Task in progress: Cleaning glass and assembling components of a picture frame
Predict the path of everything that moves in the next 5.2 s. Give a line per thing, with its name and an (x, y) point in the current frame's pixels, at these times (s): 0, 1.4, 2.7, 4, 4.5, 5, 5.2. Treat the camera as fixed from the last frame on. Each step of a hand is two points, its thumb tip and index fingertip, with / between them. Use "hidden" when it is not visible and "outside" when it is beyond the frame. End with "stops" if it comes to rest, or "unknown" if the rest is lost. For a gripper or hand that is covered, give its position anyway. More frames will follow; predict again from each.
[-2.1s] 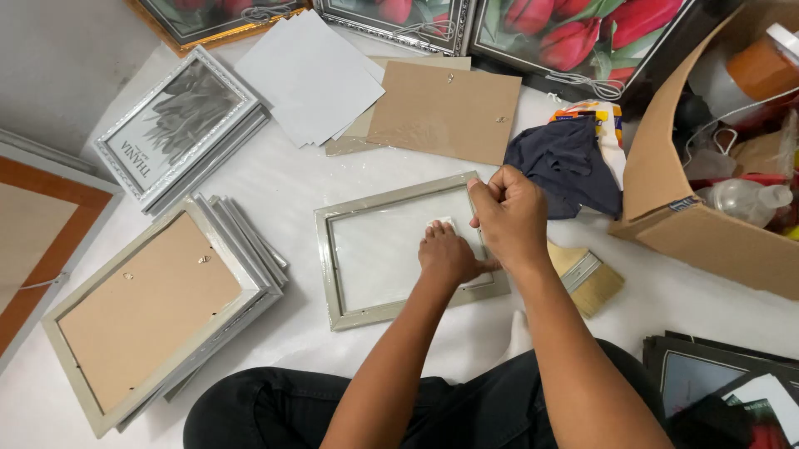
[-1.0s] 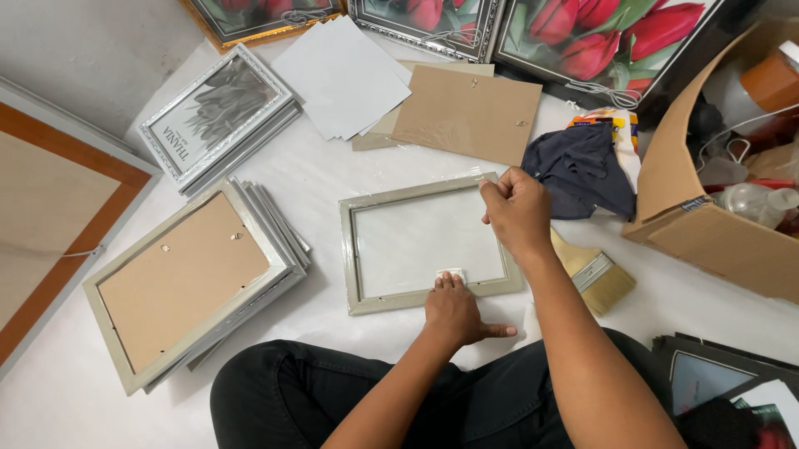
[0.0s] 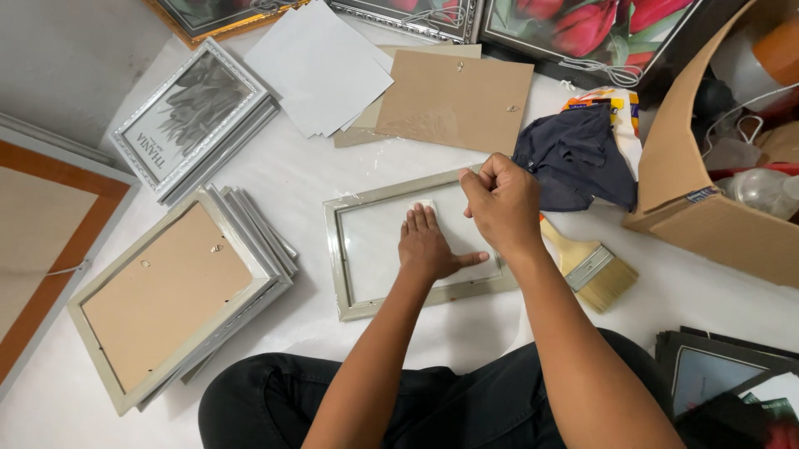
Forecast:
small folded white wipe: (424, 207) (405, 195) (396, 232) (395, 289) (377, 228) (370, 212) (371, 238)
left hand: (488, 257)/(428, 210) (467, 230)/(409, 197) (456, 267)/(398, 232) (462, 339)/(399, 287) (438, 253)/(377, 227) (431, 241)/(372, 211) (433, 274)/(374, 238)
right hand: (464, 176)/(477, 201) (459, 180)/(472, 202) (445, 192)/(458, 213) (450, 218)/(463, 233) (426, 208)/(445, 225) (419, 206)/(439, 222) (420, 212)/(442, 226)

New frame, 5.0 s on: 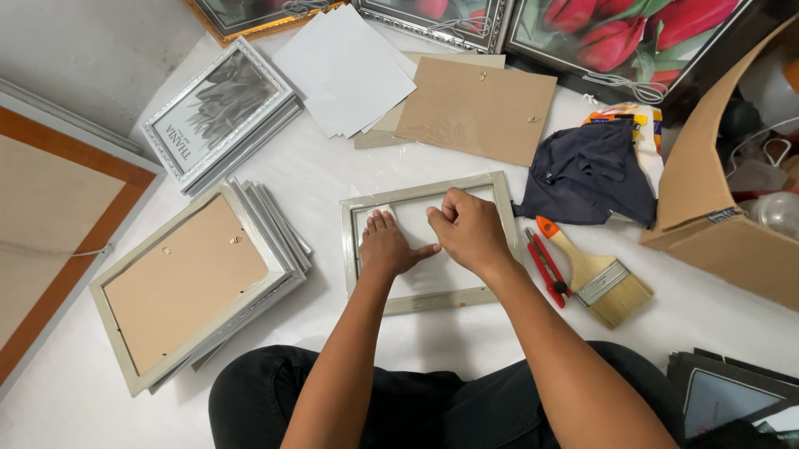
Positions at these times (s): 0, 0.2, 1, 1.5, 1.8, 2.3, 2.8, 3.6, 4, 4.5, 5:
small folded white wipe: (383, 216) (383, 242) (374, 261) (360, 209) (368, 222) (371, 285) (376, 284) (400, 248) (404, 247) (408, 261) (413, 263)
left hand: (441, 248)/(385, 215) (442, 281)/(385, 242) (436, 295)/(377, 260) (428, 244)/(366, 211) (437, 263)/(373, 223) (443, 340)/(381, 286) (370, 281)/(360, 261) (394, 243)/(394, 247) (393, 241)/(400, 245) (403, 246)/(404, 250) (402, 251)/(407, 254)
right hand: (433, 213)/(453, 230) (434, 219)/(455, 234) (440, 225)/(456, 239) (429, 216)/(446, 231) (426, 220)/(444, 233) (443, 236)/(460, 249) (439, 232)/(455, 245) (402, 254)/(413, 249) (410, 251)/(412, 244) (405, 256)/(406, 255) (415, 275)/(417, 251)

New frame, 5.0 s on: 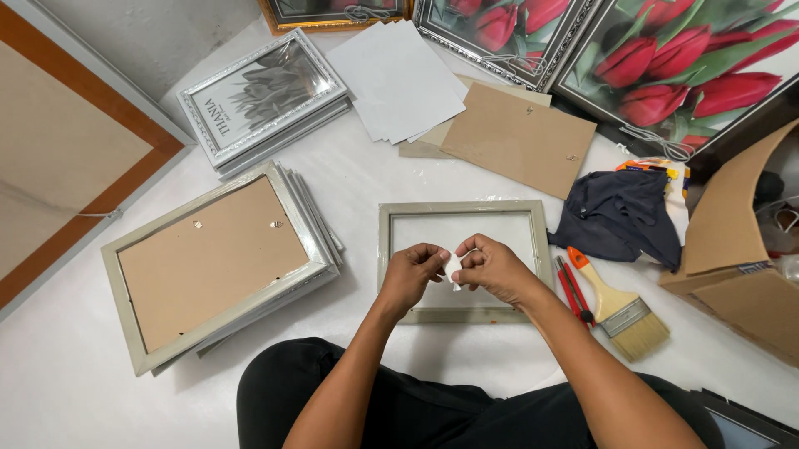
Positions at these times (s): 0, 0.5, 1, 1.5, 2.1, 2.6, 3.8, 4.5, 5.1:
small folded white wipe: (453, 268) (458, 274) (410, 284) (404, 273) (405, 241) (407, 292) (424, 293) (431, 215) (443, 293)
left hand: (447, 255)/(446, 259) (397, 223)/(392, 216) (378, 214)/(374, 210) (377, 238)/(377, 217) (387, 251)/(391, 225) (388, 251)/(387, 219) (409, 247)/(413, 244) (410, 249)/(414, 246) (422, 252)/(421, 233)
right hand: (455, 280)/(457, 258) (470, 280)/(464, 274) (420, 286)/(412, 284) (410, 274)/(407, 274) (414, 240)/(409, 241) (415, 293)/(410, 294) (434, 296)/(432, 300) (443, 219)/(438, 219) (450, 295)/(447, 294)

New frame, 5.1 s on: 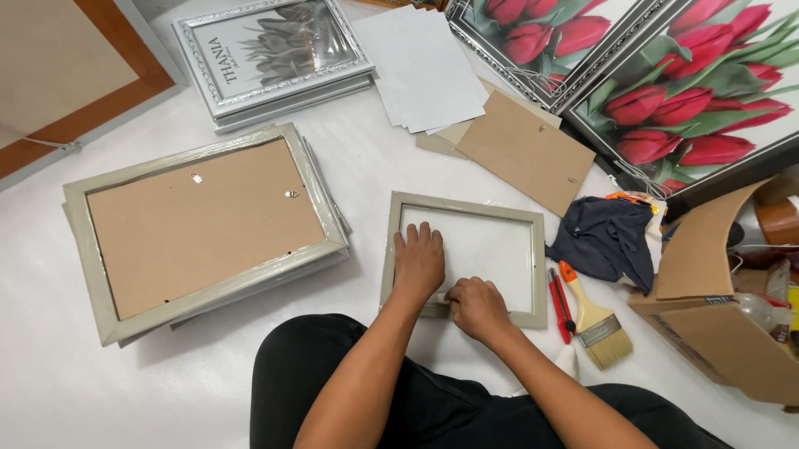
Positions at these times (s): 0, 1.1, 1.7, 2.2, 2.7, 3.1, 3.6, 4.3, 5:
small folded white wipe: (447, 298) (455, 288) (458, 248) (460, 251) (462, 293) (466, 225) (468, 257) (473, 253) (476, 270)
left hand: (432, 255)/(431, 235) (434, 262)/(429, 249) (437, 263)/(436, 248) (441, 265)/(437, 246) (450, 277)/(451, 241) (444, 273)/(449, 250) (444, 274)/(449, 254) (448, 284)/(449, 247) (458, 281)/(453, 247)
right hand: (456, 301)/(449, 300) (466, 290)/(460, 292) (468, 246)/(461, 248) (472, 251)/(466, 253) (471, 297)/(467, 297) (476, 227)/(473, 229) (478, 259)/(476, 262) (484, 253)/(479, 255) (488, 274)/(483, 275)

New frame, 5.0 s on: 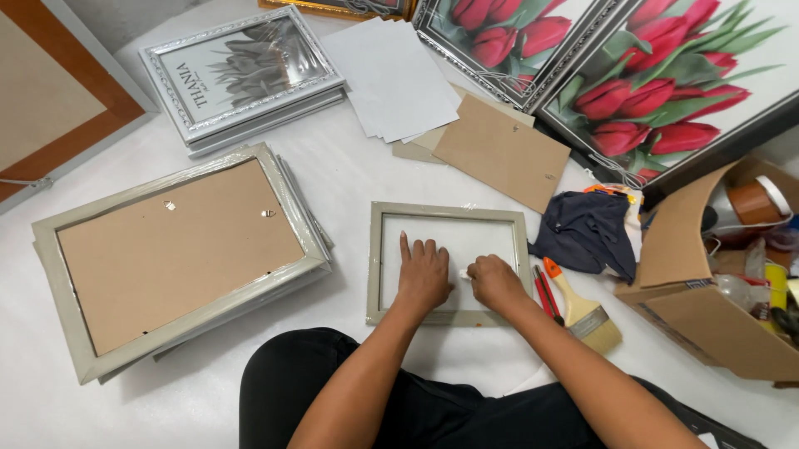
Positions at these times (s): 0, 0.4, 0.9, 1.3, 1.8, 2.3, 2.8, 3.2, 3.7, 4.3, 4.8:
small folded white wipe: (464, 273) (479, 281) (481, 294) (469, 226) hidden hidden hidden hidden (494, 290) hidden hidden
left hand: (445, 287)/(438, 253) (467, 292)/(476, 264) (470, 298)/(469, 298) (461, 235)/(461, 236) (465, 239)/(464, 240) (472, 299)/(470, 298) (463, 239)/(463, 239) (469, 224)/(470, 224) (480, 294)/(484, 295) (479, 256)/(483, 249) (486, 245)/(486, 246)
right hand: (476, 276)/(472, 278) (517, 265)/(508, 257) (521, 248)/(515, 238) (542, 233)/(533, 225) (557, 227)/(543, 222) (550, 234)/(538, 229) (591, 205)/(580, 202) (591, 204)/(578, 199) (578, 225)/(565, 221) (585, 224)/(571, 218) (580, 213)/(568, 208)

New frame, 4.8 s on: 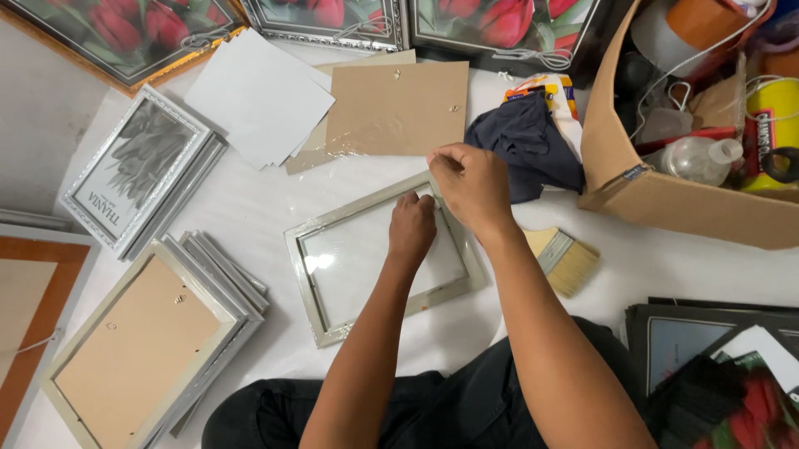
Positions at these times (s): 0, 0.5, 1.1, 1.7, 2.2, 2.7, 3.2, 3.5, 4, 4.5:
left hand: (427, 210)/(429, 211) (450, 268)/(450, 269) (354, 306)/(354, 304) (357, 301)/(359, 299) (458, 267)/(459, 266) (353, 292)/(353, 289) (351, 289)/(356, 293) (423, 250)/(426, 254) (401, 245)/(399, 249) (317, 281)/(319, 283)
right hand: (435, 164)/(430, 160) (426, 194)/(420, 190) (421, 207)/(414, 202) (414, 205)/(410, 200) (410, 209)/(408, 205) (411, 222)/(411, 219) (413, 210)/(411, 205) (412, 204)/(409, 200) (405, 207)/(405, 201) (412, 214)/(414, 213)

